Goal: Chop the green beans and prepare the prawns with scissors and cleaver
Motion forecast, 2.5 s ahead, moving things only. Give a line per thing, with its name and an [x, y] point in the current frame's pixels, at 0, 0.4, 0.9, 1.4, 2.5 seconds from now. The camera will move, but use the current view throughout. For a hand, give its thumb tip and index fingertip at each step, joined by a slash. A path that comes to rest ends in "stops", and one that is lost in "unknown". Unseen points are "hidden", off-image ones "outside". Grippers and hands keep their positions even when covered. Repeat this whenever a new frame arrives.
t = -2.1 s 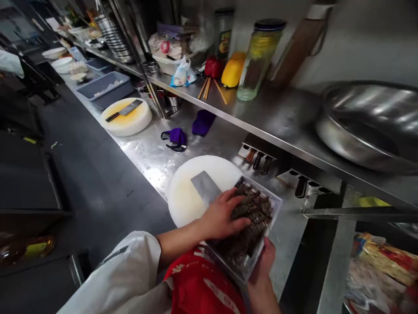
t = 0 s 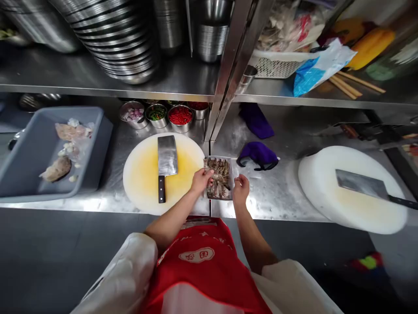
black-handled cleaver: [167, 160] [167, 160] [175, 158] [175, 158] [177, 164]
raw prawn: [210, 177] [138, 172] [139, 166] [145, 170] [218, 190]
left hand: [213, 171]/[210, 174] [137, 161]/[136, 164] [137, 166]/[137, 165] [141, 173]/[141, 170] [223, 188]/[217, 186]
right hand: [235, 179]/[238, 176] [177, 188]/[181, 182] [173, 190]/[179, 175] [173, 190]/[178, 181] [239, 211]/[235, 208]

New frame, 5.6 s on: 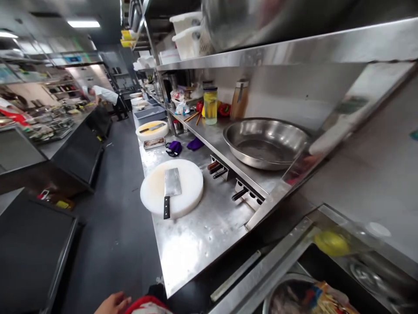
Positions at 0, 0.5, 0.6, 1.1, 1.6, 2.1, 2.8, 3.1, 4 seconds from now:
red-handled scissors: hidden hidden hidden [113, 179] [136, 157] [147, 146] [140, 139] stops

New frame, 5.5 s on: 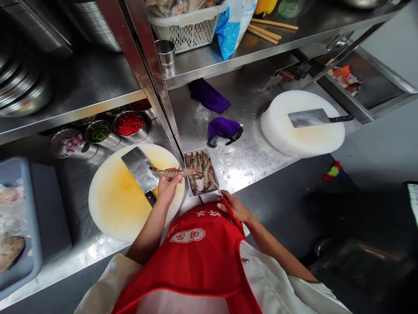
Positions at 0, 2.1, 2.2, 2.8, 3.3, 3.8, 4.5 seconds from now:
red-handled scissors: [223, 199] [221, 189] [221, 187] [224, 179] [234, 180] [239, 179] [220, 196]
raw prawn: [176, 173] hidden [189, 186] hidden hidden hidden hidden
right hand: [217, 205]/[217, 194] [214, 192]/[213, 189] [215, 191]/[214, 186] [219, 184]/[218, 178] [231, 186]/[228, 181] [237, 185]/[236, 185] [217, 204]/[217, 192]

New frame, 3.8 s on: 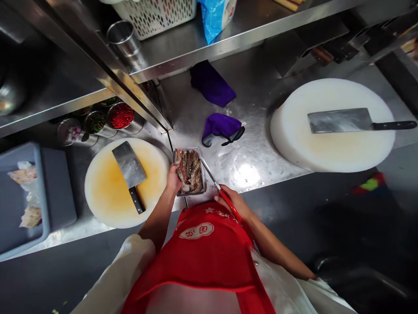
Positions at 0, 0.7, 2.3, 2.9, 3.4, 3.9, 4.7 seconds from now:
red-handled scissors: [219, 190] [194, 207] [191, 208] [187, 208] [187, 210] [187, 211] [194, 210]
raw prawn: hidden [160, 159] [168, 166] [169, 167] [171, 167] [172, 167] [168, 178]
right hand: [214, 198]/[215, 196] [187, 214]/[192, 201] [181, 212]/[187, 207] [180, 218]/[189, 208] [180, 216]/[188, 211] [179, 217]/[187, 210] [184, 215]/[191, 204]

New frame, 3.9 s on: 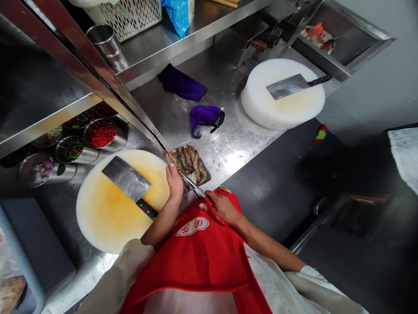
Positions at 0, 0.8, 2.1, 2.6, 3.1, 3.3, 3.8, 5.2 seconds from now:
red-handled scissors: [204, 198] [211, 192] [212, 192] [209, 185] [208, 183] [210, 183] [211, 182] [214, 181]
raw prawn: [175, 163] [177, 171] [178, 179] [177, 182] [179, 180] [179, 180] [181, 180] [164, 184]
left hand: [171, 164]/[177, 168] [172, 167]/[178, 172] [180, 171]/[177, 171] [184, 175]/[180, 174] [186, 172]/[182, 172] [188, 172]/[185, 173] [191, 172]/[186, 174] [168, 187]/[164, 181]
right hand: [200, 205]/[203, 198] [205, 200]/[206, 190] [207, 199]/[208, 194] [204, 193]/[205, 192] [204, 190]/[207, 191] [206, 188]/[210, 190] [208, 188]/[213, 190] [213, 189]/[218, 189]

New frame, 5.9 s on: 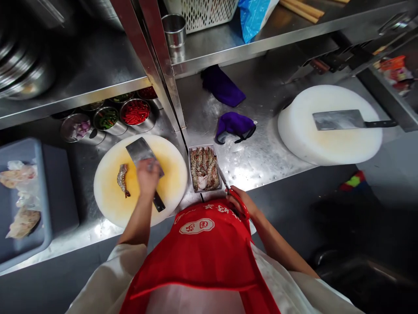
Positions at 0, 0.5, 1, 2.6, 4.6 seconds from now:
left hand: [156, 163]/[155, 160] [213, 175]/[209, 171] [205, 169]/[199, 169] unknown

